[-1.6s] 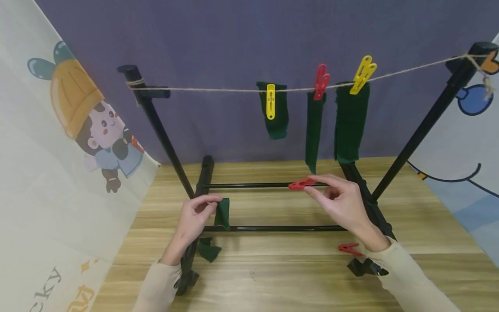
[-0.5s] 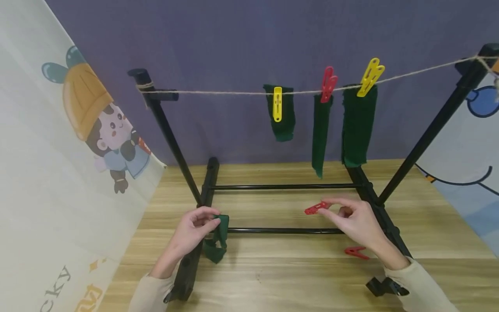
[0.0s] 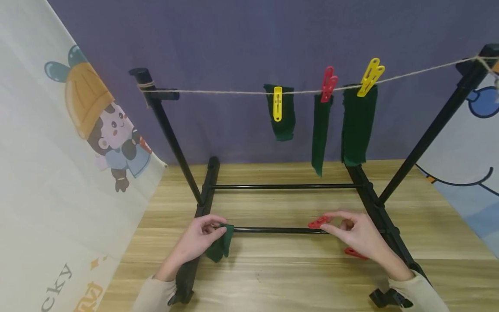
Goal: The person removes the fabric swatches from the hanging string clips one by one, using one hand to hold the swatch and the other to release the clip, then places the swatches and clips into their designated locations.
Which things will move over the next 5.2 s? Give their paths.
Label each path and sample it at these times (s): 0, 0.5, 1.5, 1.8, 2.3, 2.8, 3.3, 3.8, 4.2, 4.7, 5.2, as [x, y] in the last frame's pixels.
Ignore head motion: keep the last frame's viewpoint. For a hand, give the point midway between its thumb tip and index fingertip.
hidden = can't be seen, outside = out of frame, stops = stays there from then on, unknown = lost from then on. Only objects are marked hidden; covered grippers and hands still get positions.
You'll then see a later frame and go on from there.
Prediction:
red clothespin: [318, 223] [322, 231] [323, 241] [324, 243] [326, 248] stops
small green fabric swatch: [226, 239] [232, 243] [229, 251] [229, 253] stops
left hand: [227, 229] [231, 234] [229, 239] [229, 241] [227, 244] [227, 239] [235, 229] [238, 216] [236, 205] [239, 198] [244, 189]
right hand: [327, 223] [328, 233] [332, 244] [334, 247] [338, 247] [345, 227] [348, 208] [340, 188] [329, 171] [326, 165] [323, 156]

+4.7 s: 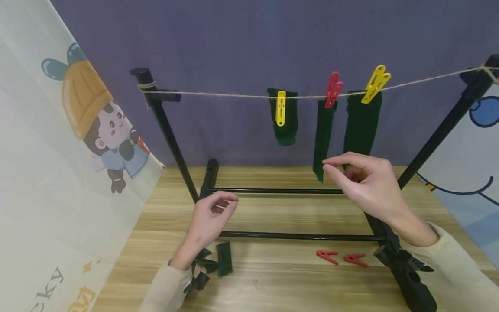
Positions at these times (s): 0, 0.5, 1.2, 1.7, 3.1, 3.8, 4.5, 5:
yellow clothespin: [281, 108] [281, 108] [281, 108] [281, 108] [281, 108] [281, 91] [288, 98] [288, 95]
short green fabric swatch: [287, 120] [287, 120] [287, 120] [287, 120] [286, 129] [287, 141] [281, 134] [283, 147]
left hand: [238, 202] [244, 193] [257, 174] [267, 159] [287, 119] [290, 141] [285, 140] [283, 142]
right hand: [329, 171] [326, 162] [318, 153] [313, 143] [292, 110] [283, 86] [295, 95] [298, 91]

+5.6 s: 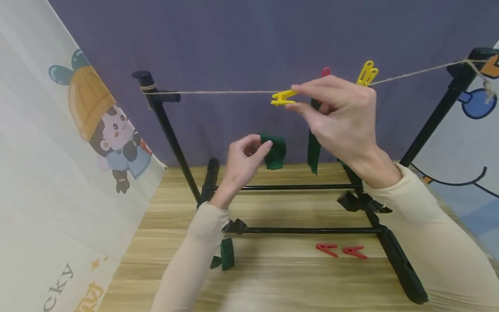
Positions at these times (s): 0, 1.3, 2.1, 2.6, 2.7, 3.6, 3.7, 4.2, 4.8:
yellow clothespin: [284, 98] [290, 128] [290, 142] [293, 152] [293, 152] [294, 169] [295, 171] [298, 180] [300, 192]
short green fabric swatch: [274, 151] [270, 163] [268, 170] [264, 175] [263, 177] [260, 188] [259, 190] [258, 196] [256, 205]
left hand: [273, 145] [268, 161] [264, 167] [260, 172] [260, 173] [255, 185] [254, 186] [254, 194] [254, 206]
right hand: [292, 96] [298, 127] [297, 143] [302, 154] [301, 154] [303, 172] [304, 173] [308, 182] [310, 194]

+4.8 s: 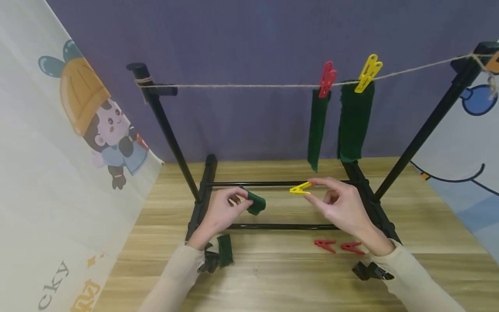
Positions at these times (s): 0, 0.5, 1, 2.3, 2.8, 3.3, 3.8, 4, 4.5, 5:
yellow clothespin: [300, 189] [302, 197] [302, 207] [307, 233] [311, 238] [311, 243] stops
short green fabric swatch: [255, 203] [252, 214] [252, 221] [248, 253] [244, 254] stops
left hand: [253, 203] [250, 213] [250, 222] [249, 249] [243, 253] [240, 245] [241, 236] [243, 232] [248, 224] [252, 219]
right hand: [310, 191] [312, 200] [312, 210] [316, 235] [318, 240] [323, 235] [325, 222] [324, 216] [326, 205] [330, 196]

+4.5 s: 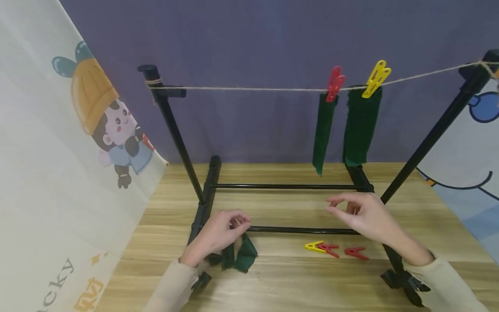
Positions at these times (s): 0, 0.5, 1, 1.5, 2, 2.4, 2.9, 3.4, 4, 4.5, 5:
left hand: [252, 226] [256, 221] [260, 216] [264, 209] [271, 201] [278, 197] [281, 188] [286, 179] [297, 174] [305, 168] [312, 150]
right hand: [330, 209] [336, 200] [337, 190] [338, 183] [342, 168] [346, 158] [349, 145] [353, 128] [353, 104] [356, 86] [352, 80]

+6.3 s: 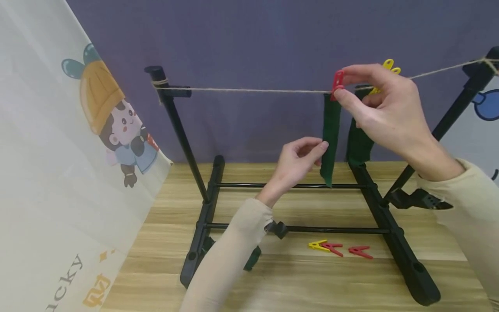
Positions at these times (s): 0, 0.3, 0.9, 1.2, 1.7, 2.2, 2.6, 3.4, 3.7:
red clothespin: [338, 84] [337, 90] [339, 93] [338, 93] [339, 91] [340, 88] [345, 82] [351, 97] [350, 101]
long narrow green fabric swatch: [331, 139] [329, 143] [319, 141] [318, 141] [313, 138] [309, 157] [304, 161] [300, 172] [302, 178]
left hand: [329, 145] [329, 146] [318, 144] [317, 141] [311, 141] [310, 146] [305, 150] [300, 165] [301, 173]
right hand: [343, 84] [342, 88] [350, 91] [350, 90] [352, 86] [355, 82] [361, 77] [367, 92] [365, 97]

